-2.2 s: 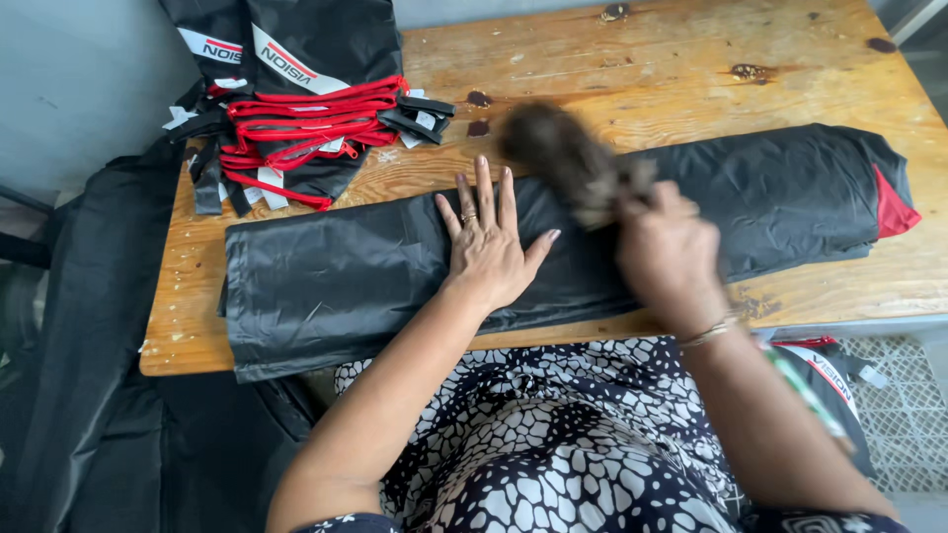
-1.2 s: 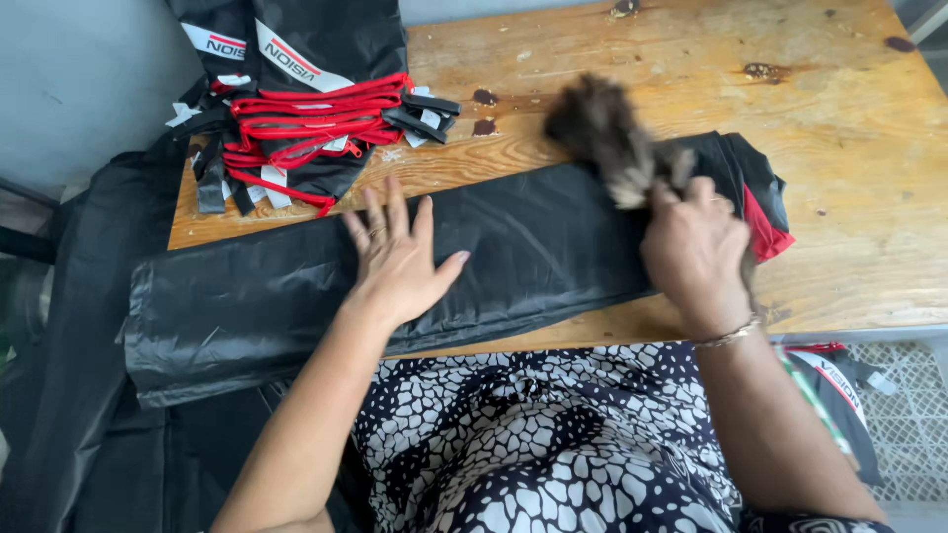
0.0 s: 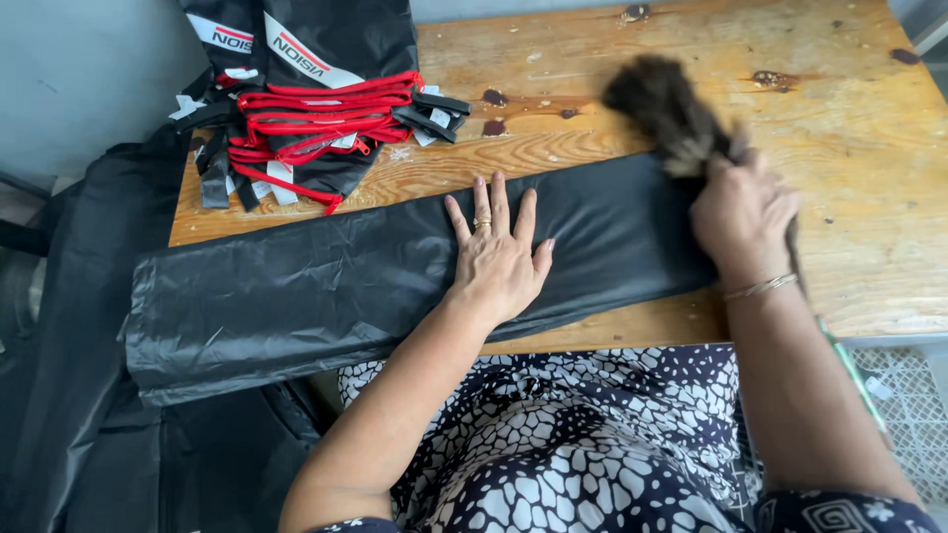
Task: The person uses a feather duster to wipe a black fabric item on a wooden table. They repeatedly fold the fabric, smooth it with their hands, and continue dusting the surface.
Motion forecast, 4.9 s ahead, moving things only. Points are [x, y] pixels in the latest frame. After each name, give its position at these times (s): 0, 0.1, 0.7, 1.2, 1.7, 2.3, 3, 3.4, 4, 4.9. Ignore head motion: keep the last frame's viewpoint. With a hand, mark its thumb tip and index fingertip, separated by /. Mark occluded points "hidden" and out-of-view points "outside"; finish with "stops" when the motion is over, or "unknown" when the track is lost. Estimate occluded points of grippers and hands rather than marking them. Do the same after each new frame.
feather duster with green handle: [715, 160] [736, 149] [725, 145] [623, 187] [579, 225] [679, 176] [700, 150] [670, 166] [606, 195] [701, 103]
left hand: [548, 246]/[529, 193] [548, 246]/[529, 192] [551, 241]/[531, 190] [550, 245]/[529, 192] [549, 254]/[525, 210] [548, 246]/[526, 195] [550, 244]/[529, 190] [551, 245]/[529, 191] [549, 249]/[526, 199] [456, 213]/[430, 200]
right hand: [721, 184]/[707, 175] [737, 178]/[720, 166] [727, 177]/[723, 169] [638, 216]/[627, 204] [601, 249]/[572, 226] [688, 199]/[674, 184] [711, 183]/[690, 161] [678, 192]/[666, 175] [622, 218]/[603, 204] [586, 184]/[575, 144]

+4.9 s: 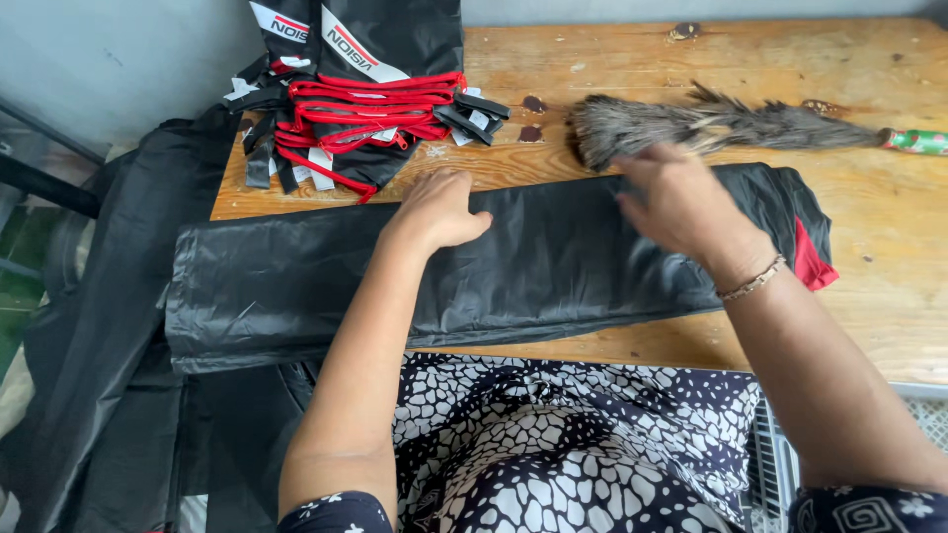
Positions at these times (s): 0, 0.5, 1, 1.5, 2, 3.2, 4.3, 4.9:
folded black fabric with red trim: [501, 264] [515, 274] [601, 229] [632, 250] [634, 249] [633, 264] [633, 275] [635, 261]
left hand: [489, 215]/[465, 200] [498, 237]/[482, 204] [444, 235]/[418, 216] [495, 330]/[487, 282] [534, 217]/[508, 200] [547, 213]/[514, 225] [539, 236]/[515, 219] [589, 222]/[552, 228]
right hand: [621, 198]/[614, 158] [644, 223]/[632, 184] [830, 186]/[836, 157] [788, 325]/[780, 274] [626, 192]/[633, 180] [623, 202]/[660, 198] [648, 250]/[652, 216] [650, 205]/[660, 195]

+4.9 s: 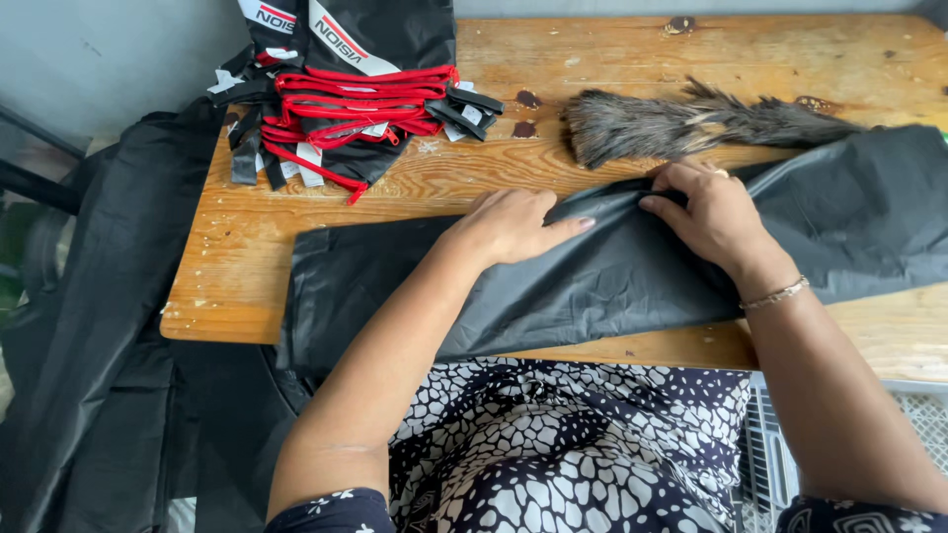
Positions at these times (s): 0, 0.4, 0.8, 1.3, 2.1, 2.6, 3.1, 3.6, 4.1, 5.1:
folded black fabric with red trim: [630, 259] [630, 261] [622, 276] [629, 284] [629, 233] [634, 252] [620, 267] [605, 265] [609, 249] [620, 244]
left hand: [583, 220]/[545, 226] [578, 222]/[548, 219] [574, 287]/[553, 256] [568, 283]/[578, 297] [571, 316]/[592, 329] [591, 347]/[572, 330] [551, 375]/[532, 355] [527, 338]/[509, 320] [523, 282]/[499, 264] [507, 221]/[479, 206]
right hand: [644, 203]/[654, 192] [646, 237]/[642, 166] [676, 250]/[713, 237] [653, 250]/[646, 180] [701, 153]/[726, 107] [721, 358]/[702, 307] [699, 370]/[716, 366] [706, 280]/[720, 279] [668, 237]/[698, 240] [658, 225]/[706, 222]

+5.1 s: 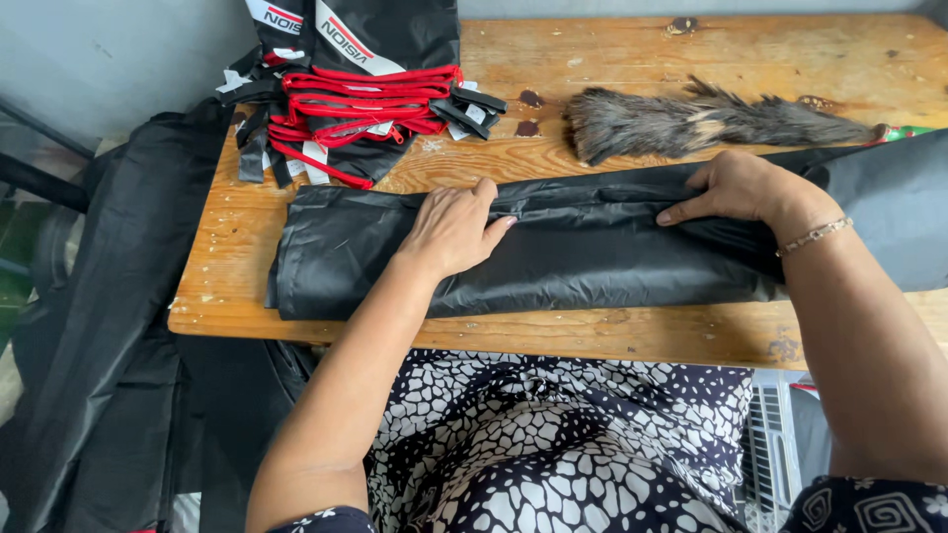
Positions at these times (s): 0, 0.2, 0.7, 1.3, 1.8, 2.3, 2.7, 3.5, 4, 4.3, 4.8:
feather duster with green handle: [747, 121] [747, 121] [747, 121] [747, 121] [747, 121] [747, 121] [747, 121] [665, 46] [598, 216] [584, 246] [771, 240]
left hand: [509, 218]/[483, 204] [513, 216]/[489, 203] [513, 219]/[492, 203] [611, 243]/[598, 195] [601, 253]/[591, 197] [594, 258]/[587, 201] [600, 254]/[589, 198] [594, 245]/[579, 194] [591, 241]/[573, 214] [583, 242]/[573, 203] [581, 245]/[568, 192]
right hand: [660, 222]/[708, 219] [667, 222]/[725, 222] [699, 172]/[752, 198] [698, 176]/[737, 198] [706, 171]/[753, 176] [568, 266]/[601, 196] [714, 173]/[728, 159] [667, 30]/[666, 25] [621, 232]/[616, 188] [590, 249]/[579, 200] [780, 211]/[784, 186]

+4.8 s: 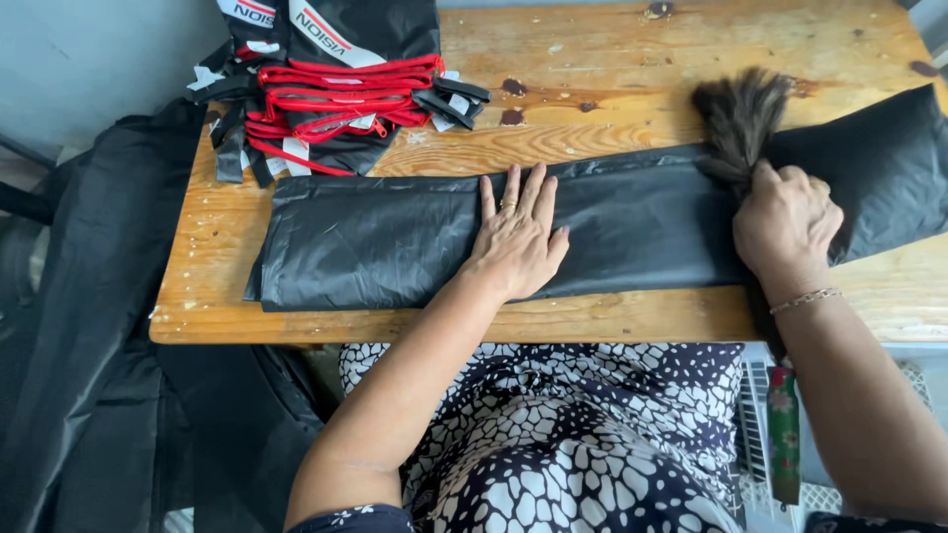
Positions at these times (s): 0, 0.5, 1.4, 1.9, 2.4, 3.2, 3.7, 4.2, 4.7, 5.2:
feather duster with green handle: [748, 222] [608, 217] [706, 209] [617, 223] [723, 212] [725, 219] [721, 244] [703, 254] [718, 242] [729, 128]
folded black fabric with red trim: [610, 225] [604, 228] [603, 224] [600, 227] [614, 217] [615, 219] [616, 220] [614, 220] [613, 225] [608, 245]
left hand: [565, 234]/[550, 182] [561, 237]/[548, 184] [564, 205]/[527, 160] [557, 204]/[516, 155] [621, 278]/[607, 265] [609, 214]/[552, 163] [610, 217]/[558, 168] [596, 228]/[551, 166] [594, 234]/[573, 171] [603, 275]/[562, 217]
right hand: [756, 194]/[758, 169] [610, 192]/[623, 208] [713, 188]/[720, 189] [635, 217]/[631, 216] [736, 189]/[737, 190] [733, 186]/[741, 180] [721, 199]/[738, 227] [703, 210]/[725, 236] [724, 201]/[709, 195] [661, 109]/[643, 105]

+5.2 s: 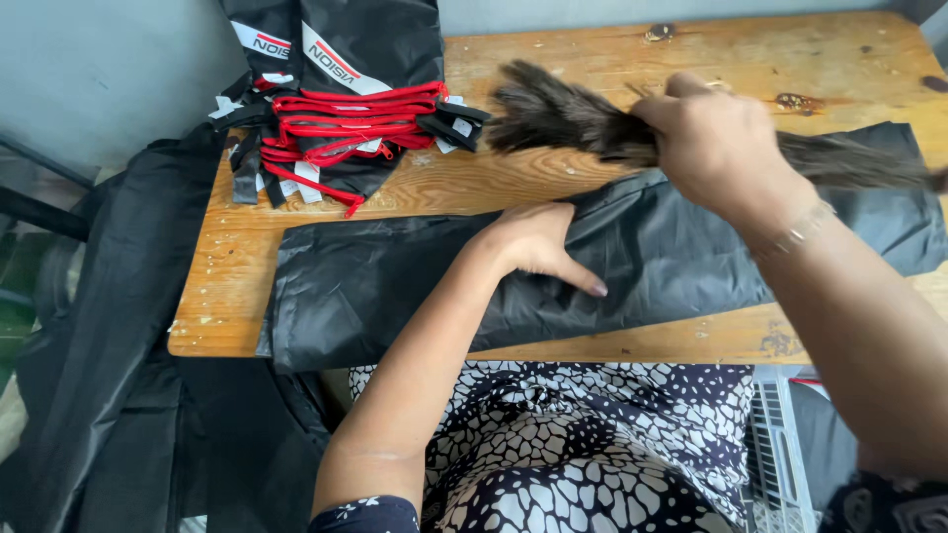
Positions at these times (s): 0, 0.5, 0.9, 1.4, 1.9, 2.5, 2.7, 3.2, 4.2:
feather duster with green handle: [726, 148] [655, 139] [654, 138] [654, 138] hidden hidden hidden hidden hidden
folded black fabric with red trim: [610, 264] [609, 266] [608, 265] [612, 267] [606, 213] [608, 223] stops
left hand: [603, 294]/[564, 235] [586, 308]/[579, 251] [585, 310]/[578, 255] [582, 310]/[587, 263] [576, 294]/[589, 290] [601, 271]/[579, 229] [607, 265]/[585, 213] [592, 242]/[574, 209] [640, 241]/[619, 197]
right hand: [659, 130]/[641, 126] [616, 129]/[598, 134] [611, 165]/[616, 156] [634, 199]/[620, 177] [676, 117]/[688, 98] [616, 252]/[645, 203] [611, 255]/[646, 202] [597, 302]/[623, 244] [626, 133]/[622, 84]

